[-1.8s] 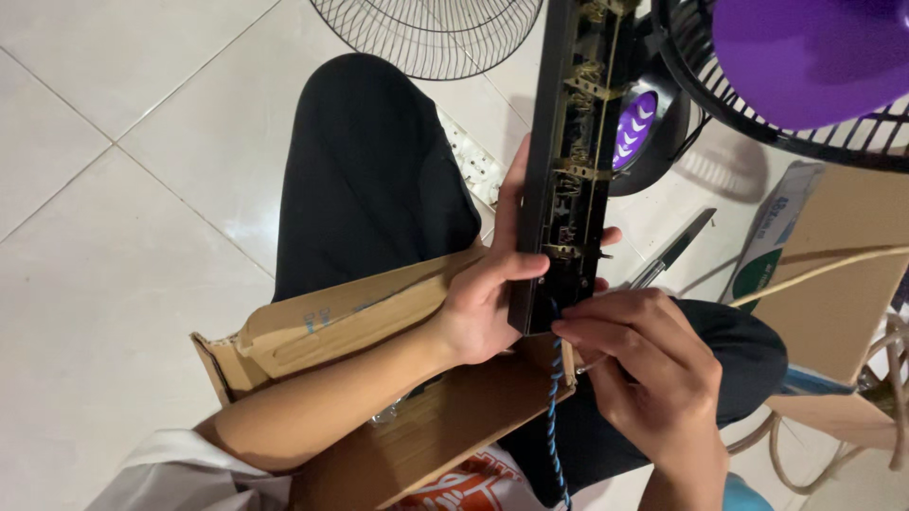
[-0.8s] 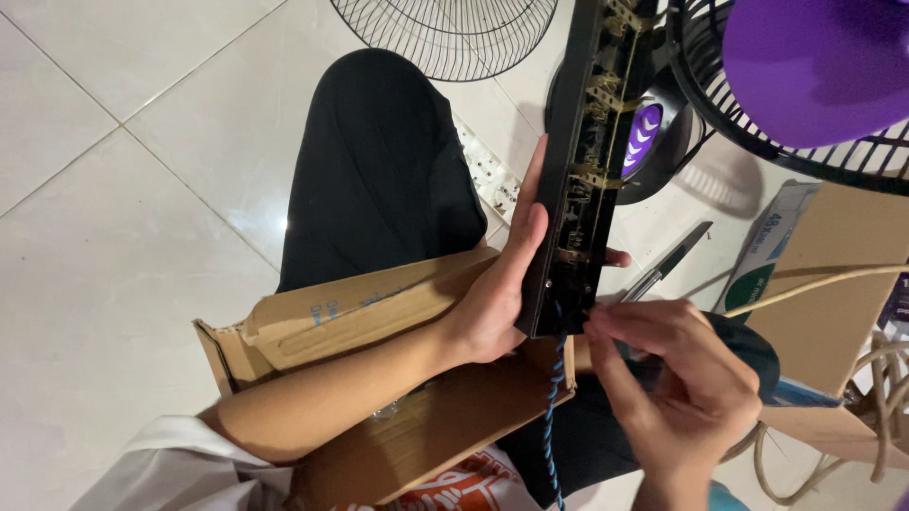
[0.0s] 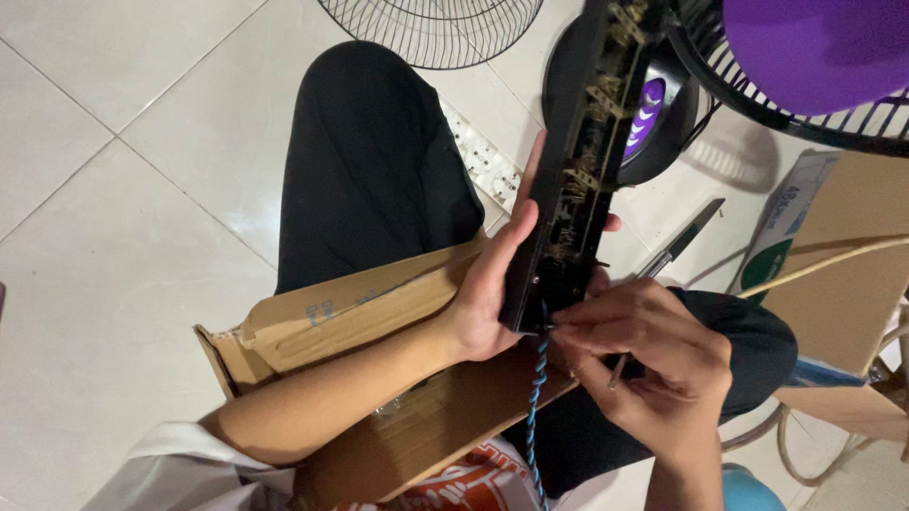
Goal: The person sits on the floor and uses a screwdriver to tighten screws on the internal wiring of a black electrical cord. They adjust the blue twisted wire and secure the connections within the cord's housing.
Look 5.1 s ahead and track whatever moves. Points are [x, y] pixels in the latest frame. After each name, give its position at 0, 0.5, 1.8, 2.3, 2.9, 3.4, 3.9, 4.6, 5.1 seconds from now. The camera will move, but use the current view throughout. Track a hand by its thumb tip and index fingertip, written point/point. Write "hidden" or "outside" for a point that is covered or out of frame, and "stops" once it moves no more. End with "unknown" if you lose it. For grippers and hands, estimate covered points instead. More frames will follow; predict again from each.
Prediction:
black power strip housing: [587, 138] [583, 140] [566, 129] [557, 133] [553, 128] [559, 129] [559, 128] [575, 135] [607, 155]
black-handled screwdriver: [628, 355] [620, 370] [583, 384] [607, 386] [588, 385] [591, 372] [592, 385] [736, 362] [626, 362]
blue and black twisted wire: [533, 419] [532, 419] [539, 421] [543, 422] [541, 422] [540, 419] [545, 418] [565, 428] [603, 448]
left hand: [518, 198]/[572, 165] [522, 197]/[608, 223] [530, 205]/[536, 128] [531, 211]/[530, 125] [546, 207]/[528, 126] [553, 211]/[534, 125] [547, 208]/[534, 125] [529, 210]/[597, 207] [550, 233]/[609, 225]
right hand: [570, 344]/[575, 331] [576, 349]/[574, 321] [598, 372]/[571, 330] [576, 329]/[603, 327] [591, 350]/[576, 329] [591, 337]/[589, 319] [601, 362]/[580, 325] [699, 374]/[709, 339] [596, 370]/[616, 341]

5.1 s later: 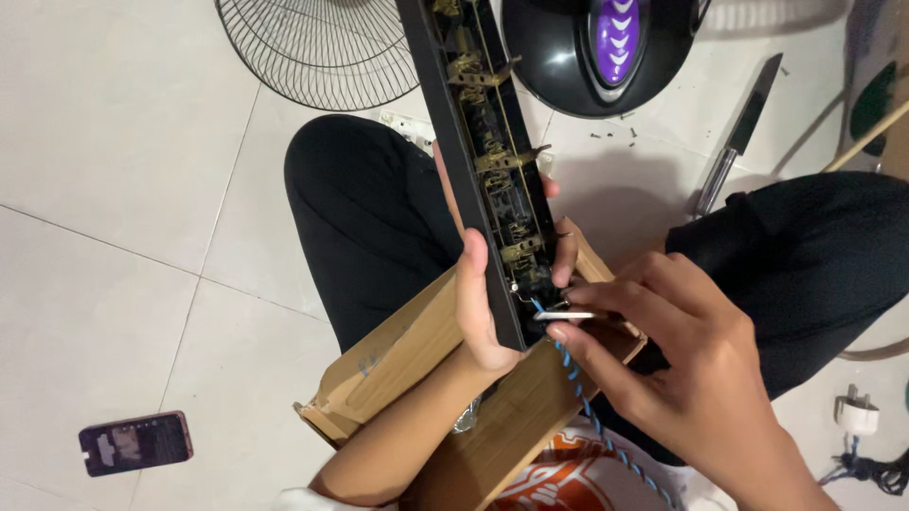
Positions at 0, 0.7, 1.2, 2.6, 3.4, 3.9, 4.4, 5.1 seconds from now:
black-handled screwdriver: [604, 318] [617, 357] [632, 347] [676, 343] [669, 328] [653, 327] [644, 341] [637, 366]
blue and black twisted wire: [594, 419] [575, 414] [571, 412] [574, 412] [579, 417] [582, 419] [579, 419] [575, 420]
left hand: [460, 231]/[533, 187] [453, 222]/[538, 186] [457, 221]/[545, 183] [452, 229]/[554, 212] [467, 233]/[559, 204] [463, 234]/[549, 204] [463, 230]/[546, 194] [459, 225]/[555, 202]
right hand: [575, 337]/[584, 301] [571, 325]/[553, 308] [573, 342]/[572, 298] [658, 333]/[660, 327] [640, 328]/[640, 313] [567, 339]/[631, 337] [560, 321]/[626, 339] [560, 330]/[606, 342]

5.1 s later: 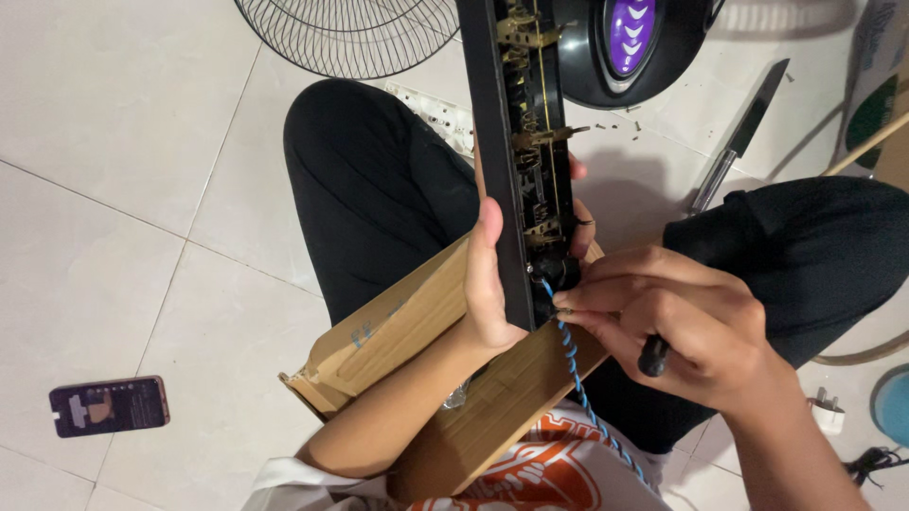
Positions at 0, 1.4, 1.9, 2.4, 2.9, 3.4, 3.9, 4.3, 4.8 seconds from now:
black power strip housing: [516, 106] [515, 106] [516, 105] [517, 108] [516, 95] [489, 108] [478, 132] [490, 115] [510, 98]
black-handled screwdriver: [655, 352] [679, 340] [671, 332] [678, 367] [637, 285] [632, 191] [629, 146] [636, 130] [701, 352]
blue and black twisted wire: [585, 405] [578, 402] [575, 402] [578, 404] [575, 397] [581, 397] [564, 388] [552, 391] [561, 397]
left hand: [477, 199]/[575, 182] [465, 195]/[573, 185] [473, 197]/[574, 185] [476, 200]/[577, 181] [474, 193]/[573, 177] [445, 203]/[539, 168] [446, 217]/[536, 180] [453, 206]/[551, 185] [466, 185]/[569, 180]
right hand: [575, 313]/[624, 326] [699, 345]/[681, 331] [762, 272]/[696, 244] [709, 397]/[701, 331] [816, 303]/[758, 295] [645, 134]/[636, 137] [642, 139]/[638, 128] [629, 129]/[637, 123] [726, 352]/[842, 367]

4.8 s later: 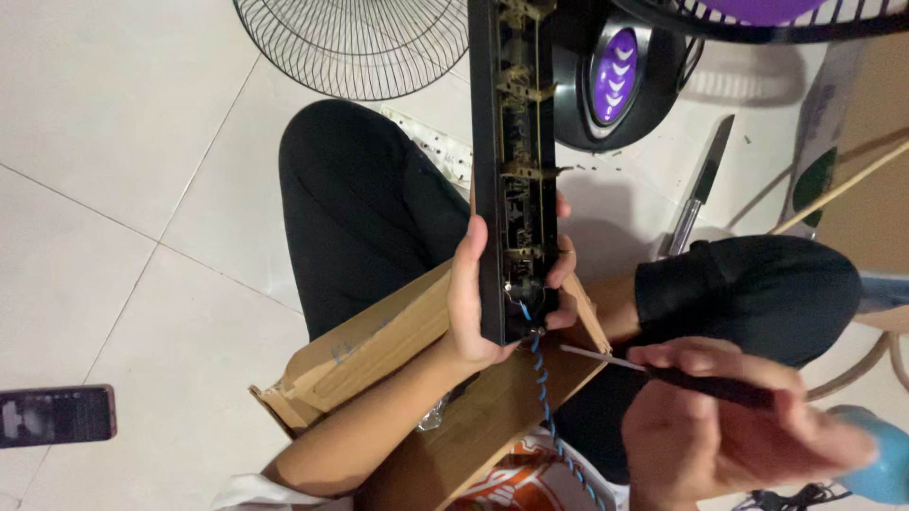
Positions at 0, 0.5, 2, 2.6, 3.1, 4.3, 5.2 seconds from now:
black-handled screwdriver: [675, 378] [652, 370] [651, 376] [656, 369] [655, 369] [643, 352] [645, 346]
blue and black twisted wire: [548, 416] [561, 430] [562, 439] [567, 430] [573, 429] [552, 433] [550, 432]
left hand: [469, 213]/[562, 214] [477, 222]/[570, 214] [488, 229]/[570, 215] [486, 226]/[569, 210] [492, 231]/[567, 213] [504, 246]/[502, 152] [495, 244]/[495, 154]
right hand: [697, 378]/[794, 394] [674, 391]/[775, 398] [695, 400]/[748, 391] [687, 383]/[757, 388] [699, 383]/[758, 384] [652, 382]/[674, 350] [655, 372]/[678, 358]

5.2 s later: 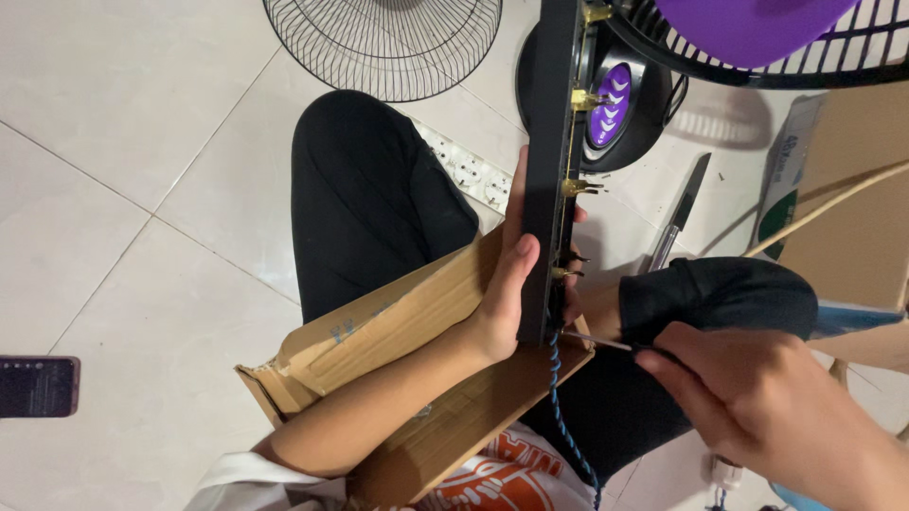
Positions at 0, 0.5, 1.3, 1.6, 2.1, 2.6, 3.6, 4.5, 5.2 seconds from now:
black power strip housing: [554, 142] [547, 142] [547, 142] [546, 143] [551, 149] [551, 149] [567, 151] [582, 160] [592, 172]
black-handled screwdriver: [642, 351] [637, 351] [642, 360] [644, 347] [637, 353] [651, 353] [642, 363] [616, 359] [638, 379]
blue and black twisted wire: [558, 419] [562, 413] [552, 410] [551, 410] [553, 415] [561, 415] [580, 414] [587, 425] [600, 436]
left hand: [525, 233]/[522, 154] [524, 232]/[515, 156] [523, 238]/[525, 157] [523, 235]/[523, 152] [527, 246]/[527, 161] [533, 250]/[525, 164] [547, 265]/[530, 175] [553, 275]/[539, 182] [565, 288]/[554, 192]
right hand: [651, 374]/[672, 364] [650, 371]/[673, 353] [663, 380]/[675, 353] [653, 343]/[685, 384] [642, 373]/[655, 344] [650, 376]/[659, 347] [629, 391]/[642, 368] [627, 389]/[628, 395] [614, 373]/[611, 378]

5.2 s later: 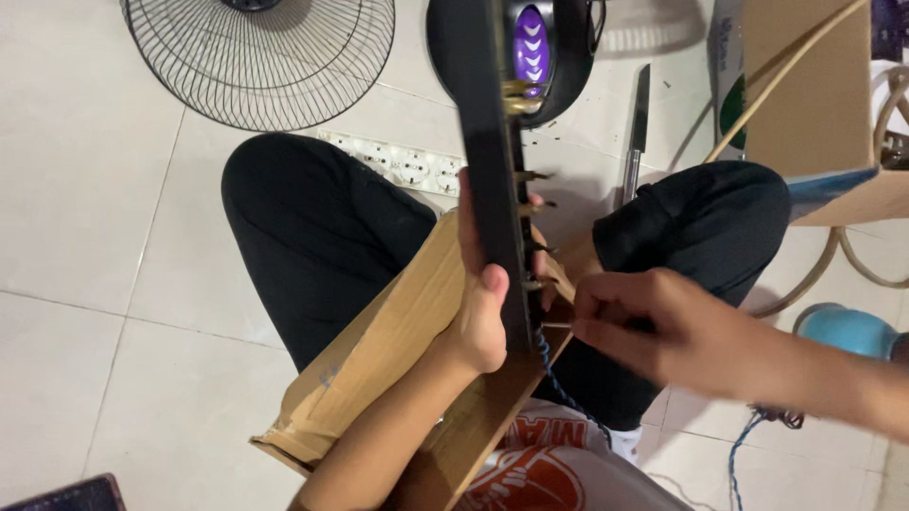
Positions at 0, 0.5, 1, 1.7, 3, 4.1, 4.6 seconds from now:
black power strip housing: [490, 142] [493, 140] [501, 145] [478, 138] [483, 126] [566, 179] [603, 193]
black-handled screwdriver: [604, 326] [601, 333] [562, 327] [559, 324] [553, 324] [596, 338] [623, 368]
blue and black twisted wire: [568, 399] [578, 393] [579, 399] [579, 403] [576, 407] [580, 409] [592, 417]
left hand: [491, 268]/[469, 170] [496, 280]/[464, 179] [509, 277]/[475, 185] [495, 274]/[459, 187] [500, 276]/[465, 188] [534, 310]/[512, 217] [540, 330]/[542, 249]
right hand: [579, 329]/[580, 332] [581, 351]/[575, 344] [600, 349]/[590, 333] [583, 348]/[580, 334] [592, 347]/[574, 324] [567, 347]/[566, 343] [562, 342]/[573, 362]

